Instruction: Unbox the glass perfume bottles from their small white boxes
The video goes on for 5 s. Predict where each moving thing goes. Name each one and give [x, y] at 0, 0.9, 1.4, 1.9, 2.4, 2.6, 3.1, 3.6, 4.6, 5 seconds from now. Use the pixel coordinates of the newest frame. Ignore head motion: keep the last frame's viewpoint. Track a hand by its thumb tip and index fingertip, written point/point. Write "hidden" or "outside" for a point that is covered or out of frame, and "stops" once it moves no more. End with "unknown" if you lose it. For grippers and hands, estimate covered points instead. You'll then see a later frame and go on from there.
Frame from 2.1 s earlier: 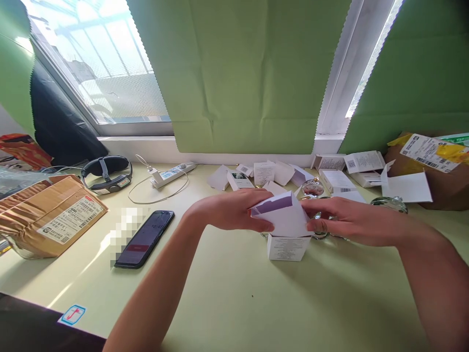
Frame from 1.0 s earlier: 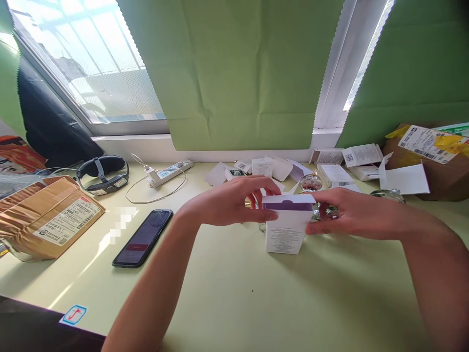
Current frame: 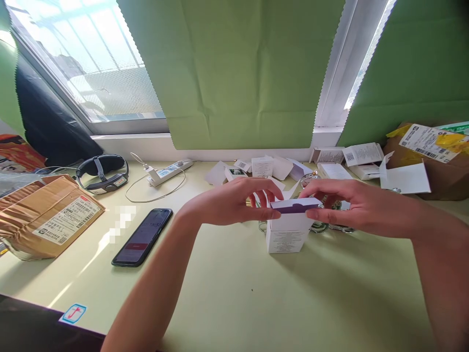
white cardboard box liner: [295, 210] [292, 213] [290, 214] [288, 221] [289, 228] [289, 227] [289, 224] stops
left hand: [281, 216]/[282, 204] [279, 216]/[280, 210] [278, 219]/[282, 209] [291, 233]/[291, 216] [289, 238]/[291, 220] [289, 236]/[291, 222] [292, 233]/[291, 220] [296, 240]/[285, 231] [292, 239]/[284, 234] [292, 238]/[285, 235]
right hand: [310, 216]/[300, 208] [306, 225]/[300, 214] [299, 212]/[302, 216] [297, 216]/[301, 218] [300, 226]/[295, 227] [300, 227]/[298, 224] [301, 222]/[300, 216] [295, 229]/[294, 221] stops

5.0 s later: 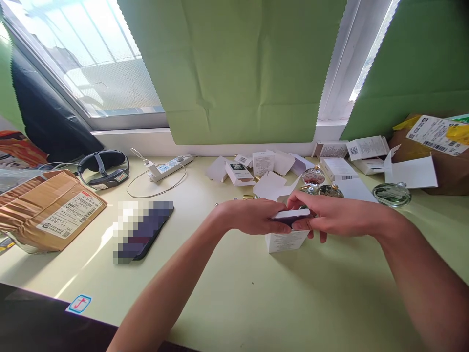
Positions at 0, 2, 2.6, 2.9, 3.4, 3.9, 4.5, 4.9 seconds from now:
white perfume box with printed text: [286, 240] [300, 256] [292, 250] [288, 246] [291, 247] [289, 241] [304, 223] [316, 218]
white cardboard box liner: [290, 217] [298, 248] [292, 239] [289, 236] [291, 240] [285, 217] [298, 192] [310, 185]
left hand: [292, 233]/[286, 230] [287, 242]/[275, 259] [289, 227]/[298, 230] [282, 227]/[293, 214] [280, 257]/[294, 218] [273, 234]/[282, 197] [269, 205]/[267, 190] [264, 209]/[262, 202]
right hand: [295, 225]/[293, 219] [295, 271]/[290, 260] unknown

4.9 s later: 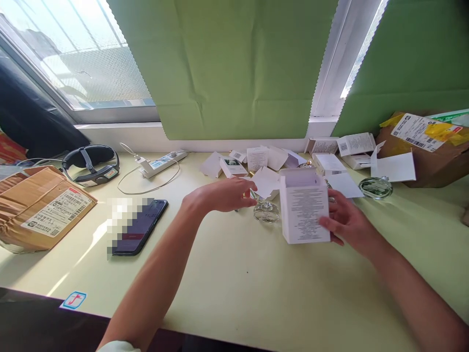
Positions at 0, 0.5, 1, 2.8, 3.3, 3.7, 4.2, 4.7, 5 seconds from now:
white perfume box with printed text: [305, 209] [347, 216] [406, 224] stops
round glass perfume bottle with gold collar: [320, 188] [320, 188] [320, 188] hidden [335, 171] [289, 206] [276, 225] stops
clear glass perfume bottle: [267, 210] [267, 210] [267, 210] [248, 199] [248, 201] [248, 201] [248, 201] [248, 201] hidden
left hand: [258, 203]/[256, 196] [243, 203]/[243, 198] [247, 206]/[249, 200] [243, 204]/[247, 194] [235, 198]/[240, 193] [236, 197]/[243, 190] [236, 186]/[239, 187] [267, 185]/[271, 188] [279, 205]/[285, 207]

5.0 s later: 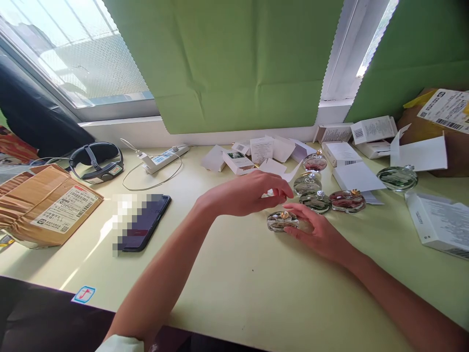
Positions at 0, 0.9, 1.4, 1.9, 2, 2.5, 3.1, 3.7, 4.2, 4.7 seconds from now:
left hand: [286, 200]/[293, 202] [285, 210]/[288, 213] [284, 207]/[290, 210] [286, 211]/[291, 214] [287, 212]/[293, 216] [289, 208]/[294, 214] [288, 208]/[295, 213] [289, 208]/[289, 217] [289, 208]/[289, 217] [289, 208]/[296, 213]

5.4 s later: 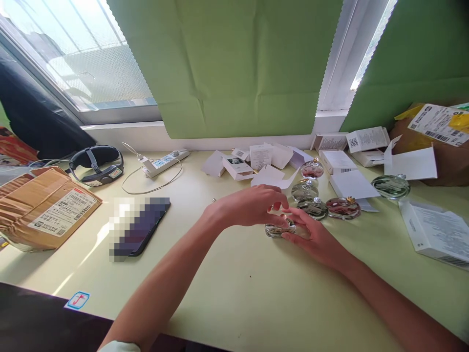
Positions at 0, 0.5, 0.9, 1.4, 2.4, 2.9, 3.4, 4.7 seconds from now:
gold perfume cap: hidden hidden [244, 188] [244, 188] [282, 201] [282, 212] [282, 221] [281, 220]
left hand: [289, 220]/[285, 214] [231, 195]/[237, 190] [241, 191]/[248, 189] [242, 192]/[250, 193] [284, 207]/[295, 200] [291, 221]/[297, 216] [296, 213]/[294, 219] [294, 211]/[290, 217]

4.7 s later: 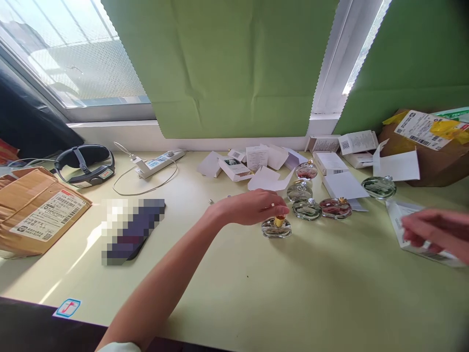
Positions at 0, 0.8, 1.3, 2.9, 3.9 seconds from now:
white perfume box with printed text: [421, 233] [412, 258] hidden [287, 219] [288, 220]
white cardboard box liner: hidden hidden [343, 206] [283, 184] hidden
round glass perfume bottle with gold collar: [276, 229] [277, 224] [274, 228] hidden [286, 197]
gold perfume cap: [278, 221] [277, 214] hidden hidden [295, 180]
left hand: [290, 212]/[287, 218] [269, 226]/[288, 203] [302, 221]/[304, 193] [271, 202]/[281, 181] [283, 216]/[281, 206]

